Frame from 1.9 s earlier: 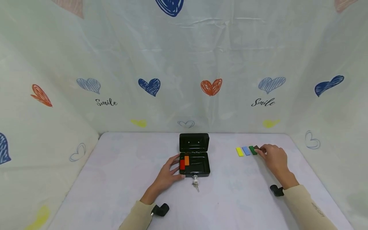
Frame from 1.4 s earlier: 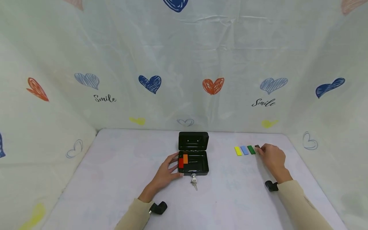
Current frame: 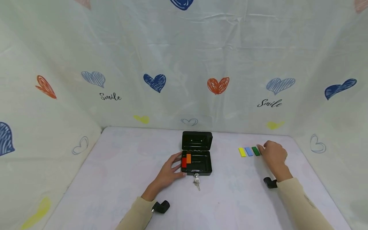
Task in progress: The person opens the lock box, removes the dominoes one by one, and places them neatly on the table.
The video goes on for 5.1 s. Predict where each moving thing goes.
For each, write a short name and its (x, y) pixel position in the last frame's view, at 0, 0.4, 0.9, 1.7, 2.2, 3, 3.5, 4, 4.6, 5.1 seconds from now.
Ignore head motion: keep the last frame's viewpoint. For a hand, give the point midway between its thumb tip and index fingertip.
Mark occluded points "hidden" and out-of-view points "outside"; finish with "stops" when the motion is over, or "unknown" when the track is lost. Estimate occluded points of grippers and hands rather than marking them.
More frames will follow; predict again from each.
orange domino: (189, 158) (189, 158) (189, 158) (189, 158) (189, 158) (189, 160) (193, 163) (193, 163) (193, 162) (202, 158)
right hand: (262, 150) (241, 147) (220, 152) (200, 158) (192, 159) (188, 162) (191, 164) (190, 166) (191, 164) (200, 161)

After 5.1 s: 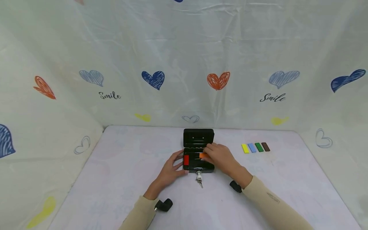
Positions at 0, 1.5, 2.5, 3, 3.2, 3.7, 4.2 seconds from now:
orange domino: (204, 156) (244, 150) (269, 145) (272, 144) (272, 143) (271, 143) hidden
right hand: (202, 158) (245, 153) (270, 149) (274, 148) stops

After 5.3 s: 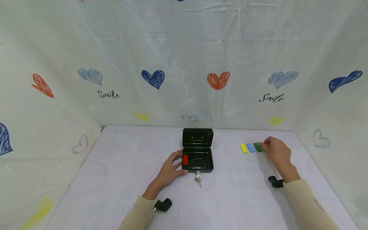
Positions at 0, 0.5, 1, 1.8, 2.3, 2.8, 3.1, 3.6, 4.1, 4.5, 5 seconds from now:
red domino: (185, 160) (185, 160) (185, 160) (185, 160) (185, 160) (185, 162) (186, 161) (186, 162) (190, 162) (190, 162) (193, 159)
right hand: (263, 147) (237, 153) (214, 155) (190, 159) (185, 162) (184, 164) (185, 164) (186, 163) (188, 164) (188, 165) (191, 161)

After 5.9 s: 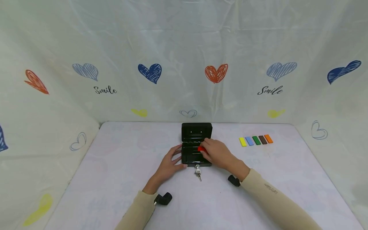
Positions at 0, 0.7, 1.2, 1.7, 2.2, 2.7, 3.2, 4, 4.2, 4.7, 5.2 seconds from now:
red domino: (202, 149) (212, 147) (223, 146) (235, 144) (250, 141) (264, 138) (275, 135) (279, 134) (279, 134) (275, 134) (274, 135)
right hand: (200, 151) (210, 150) (223, 148) (235, 146) (249, 144) (265, 142) (276, 139) (280, 138) (280, 137) (277, 139) (277, 140)

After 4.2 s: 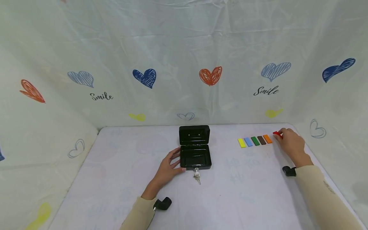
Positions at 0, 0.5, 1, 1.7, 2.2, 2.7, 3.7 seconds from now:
right hand: (279, 137) (275, 139) (276, 140) (276, 138) (272, 135) (264, 136) (260, 148)

